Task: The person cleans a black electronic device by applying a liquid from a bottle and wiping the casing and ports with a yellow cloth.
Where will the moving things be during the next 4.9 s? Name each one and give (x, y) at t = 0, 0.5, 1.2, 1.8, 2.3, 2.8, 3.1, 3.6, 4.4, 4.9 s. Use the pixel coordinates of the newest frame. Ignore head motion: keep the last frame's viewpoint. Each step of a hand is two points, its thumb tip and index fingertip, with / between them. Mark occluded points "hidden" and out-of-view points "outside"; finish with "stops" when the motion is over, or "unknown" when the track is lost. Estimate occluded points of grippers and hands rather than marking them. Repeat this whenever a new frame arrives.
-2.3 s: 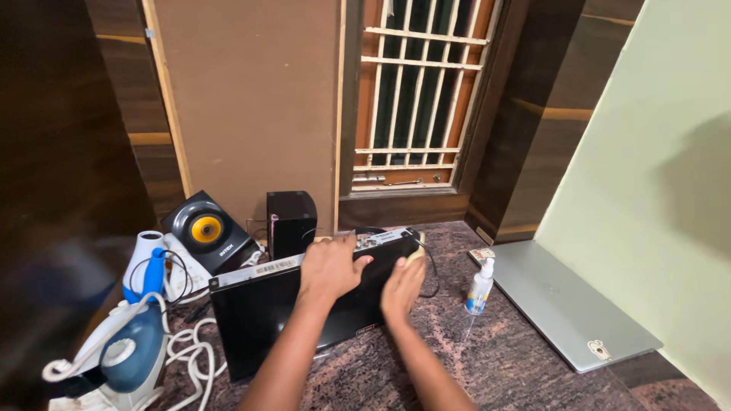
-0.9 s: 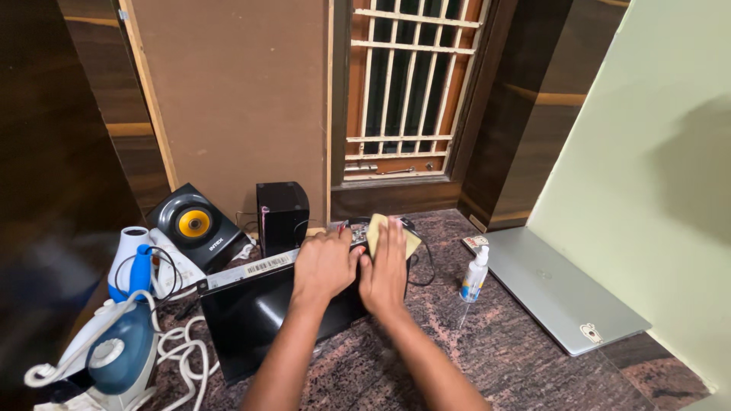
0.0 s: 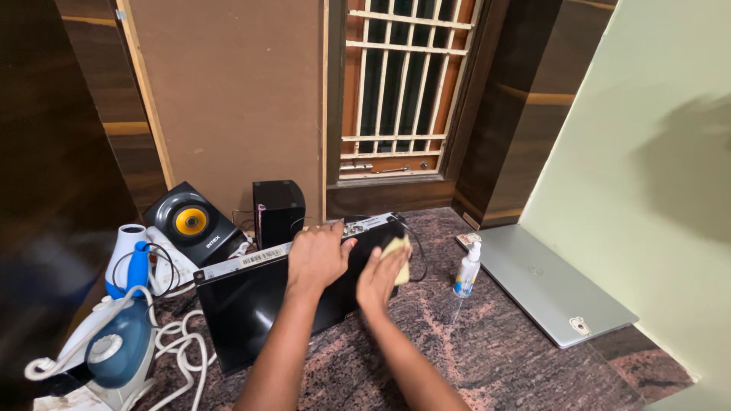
black DVD player: (299, 292) (295, 287) (292, 290) (291, 290) (290, 291) (291, 292) (285, 297) (285, 301) (328, 279) (331, 278)
yellow cloth: (396, 259) (385, 285) (389, 254) (358, 242) (359, 245) (362, 233) (366, 236) (371, 241) (331, 242) (287, 253)
left hand: (353, 241)/(337, 225) (345, 232)/(326, 228) (341, 234)/(322, 230) (334, 231)/(321, 232) (334, 231)/(322, 228) (337, 236)/(324, 232) (336, 257)/(321, 233) (265, 302)/(216, 285) (289, 271)/(244, 234) (284, 282)/(252, 244)
right hand: (376, 251)/(401, 244) (366, 272)/(392, 273) (366, 252)/(390, 240) (336, 260)/(352, 233) (341, 265)/(355, 239) (344, 244)/(354, 222) (349, 244)/(355, 227) (355, 249)/(363, 231) (316, 253)/(315, 240) (288, 264)/(280, 257)

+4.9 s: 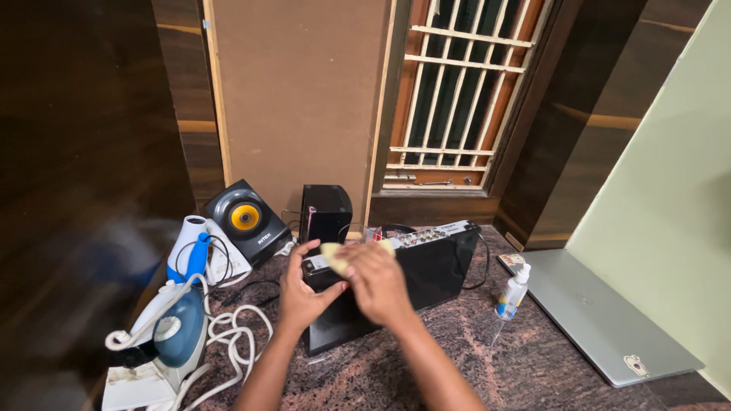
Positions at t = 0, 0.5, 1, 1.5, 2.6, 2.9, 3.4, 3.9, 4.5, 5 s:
yellow cloth: (352, 255) (339, 256) (329, 278) (332, 278) (342, 290) (343, 285) (344, 291) (355, 279) (412, 254) (417, 253)
left hand: (343, 282)/(317, 242) (301, 267)/(312, 239) (275, 274)/(316, 246) (283, 279)/(320, 249) (290, 278)/(324, 251) (295, 276)/(326, 251) (303, 273)/(325, 252) (320, 267)/(326, 252) (334, 267)/(329, 252) (330, 268)/(327, 254)
right hand: (353, 265)/(345, 258) (320, 274)/(314, 256) (326, 303)/(309, 281) (328, 308)/(311, 283) (329, 307)/(321, 286) (330, 306)/(322, 286) (334, 311)/(326, 294) (336, 303)/(338, 277) (388, 270)/(405, 250) (396, 269)/(400, 264)

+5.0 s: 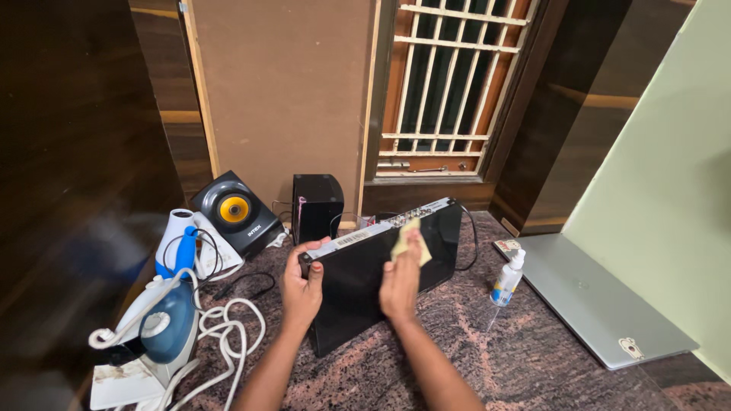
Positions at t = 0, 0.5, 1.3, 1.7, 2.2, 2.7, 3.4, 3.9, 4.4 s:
black DVD player: (382, 272) (378, 272) (366, 269) (357, 267) (356, 270) (358, 271) (357, 269) (355, 269) (362, 265)
yellow cloth: (412, 243) (353, 264) (349, 267) (335, 329) (401, 265) (390, 261) (364, 253) (420, 237) (322, 261)
left hand: (321, 262)/(319, 247) (318, 260)/(315, 244) (317, 276)/(308, 248) (297, 267)/(302, 257) (302, 266)/(307, 261) (306, 271)/(308, 262) (309, 272)/(302, 255) (317, 276)/(302, 247) (301, 286)/(310, 255)
right hand: (391, 260)/(396, 255) (335, 294)/(343, 269) (329, 310)/(335, 270) (345, 368)/(323, 342) (382, 279)/(396, 255) (381, 280)/(390, 255) (346, 284)/(360, 250) (407, 245)/(418, 231) (311, 304)/(312, 260)

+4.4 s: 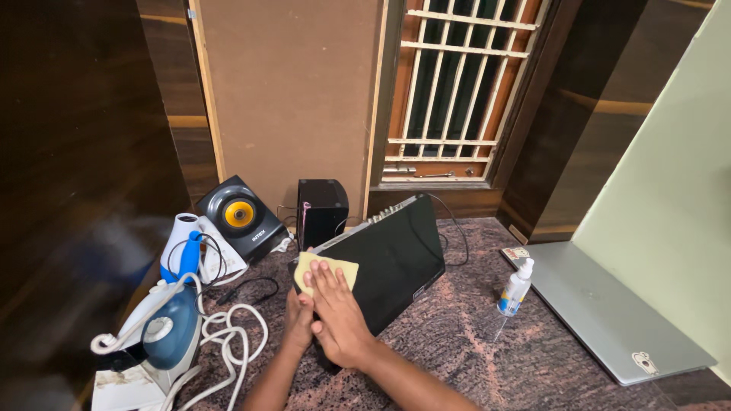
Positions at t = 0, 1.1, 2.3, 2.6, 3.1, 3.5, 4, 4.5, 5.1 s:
black DVD player: (368, 276) (374, 281) (367, 283) (356, 288) (346, 288) (342, 291) (341, 300) stops
yellow cloth: (326, 273) (323, 261) (452, 258) (444, 262) (445, 254) (440, 255) (431, 238) (435, 236) (428, 244)
left hand: (304, 299)/(314, 265) (304, 309)/(321, 275) (316, 302)/(309, 258) (292, 276)/(282, 248) (367, 248)/(344, 215) (394, 258)/(364, 239) (391, 251)/(364, 244) (391, 253)/(364, 247) (389, 254)/(360, 249)
right hand: (314, 318)/(315, 273) (306, 307)/(308, 258) (458, 252)/(453, 247) (456, 255)/(442, 248) (444, 259)/(443, 254) (433, 260)/(433, 260) (412, 259)/(420, 236) (413, 250)/(428, 234) (400, 254)/(425, 239)

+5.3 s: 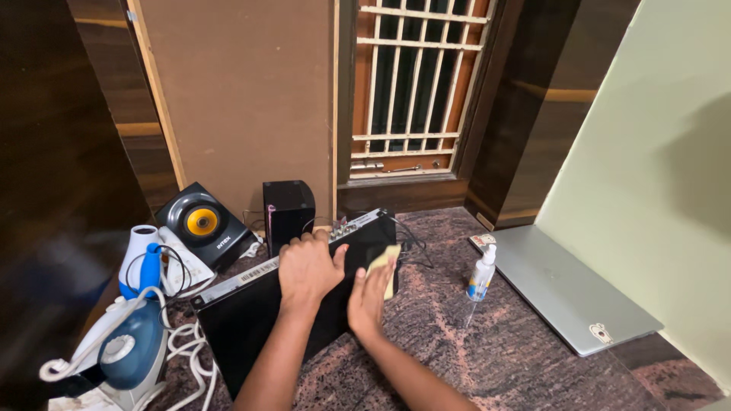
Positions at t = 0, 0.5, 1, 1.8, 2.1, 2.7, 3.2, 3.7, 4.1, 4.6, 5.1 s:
black DVD player: (297, 297) (294, 297) (293, 297) (292, 298) (291, 298) (292, 300) (294, 304) (302, 319) (334, 308) (350, 302) (374, 293)
yellow cloth: (385, 268) (384, 239) (390, 234) (354, 271) (384, 235) (355, 245) (361, 234) (364, 237) (353, 293) (354, 314) (395, 310)
left hand: (344, 247)/(318, 243) (345, 249)/(319, 245) (342, 249)/(316, 245) (340, 248)/(314, 245) (341, 249)/(316, 245) (334, 246)/(318, 248) (325, 277)/(304, 243) (261, 319)/(252, 290) (317, 324)/(297, 306) (347, 312)/(342, 290) (357, 281)/(366, 258)
right hand: (361, 273)/(381, 262) (363, 249)/(382, 235) (372, 238)/(390, 228) (343, 292)/(354, 258) (372, 250)/(385, 227) (350, 270)/(357, 237) (358, 245)/(363, 227) (357, 258)/(369, 234) (336, 315)/(366, 273) (317, 390)/(361, 290) (359, 364)/(394, 299)

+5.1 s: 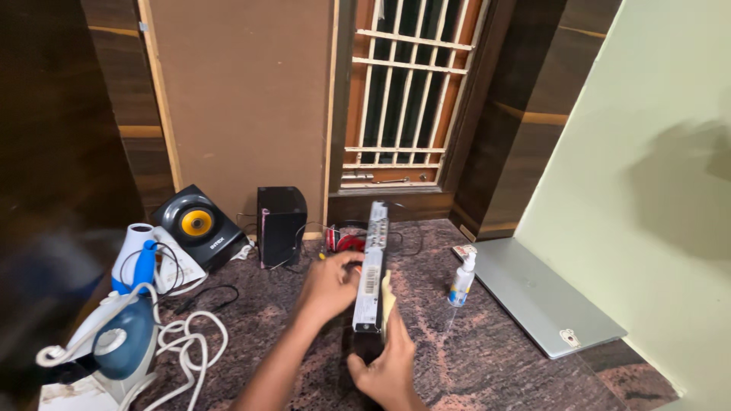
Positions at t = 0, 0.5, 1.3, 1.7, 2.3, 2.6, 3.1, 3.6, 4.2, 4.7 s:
black DVD player: (370, 285) (391, 293) (363, 296) (343, 291) stops
yellow cloth: (388, 300) (429, 322) (460, 272) (459, 264) (383, 253) (382, 250) (386, 245) (380, 248) (326, 283) (306, 277)
left hand: (355, 274)/(363, 254) (372, 275)/(400, 264) (376, 297)/(378, 261) (361, 289)/(361, 252) (334, 275)/(325, 235) (251, 253)/(236, 237) (255, 272)/(263, 264) (255, 271)/(256, 260) (258, 272)/(255, 263) (251, 274)/(256, 264)
right hand: (354, 348)/(388, 291) (420, 362)/(428, 314) (460, 312)/(449, 270) (454, 279)/(457, 255) (365, 257)/(369, 244) (366, 254)/(369, 251) (377, 249)/(379, 246) (367, 266)/(372, 240) (318, 306)/(318, 274) (287, 309)/(298, 271)

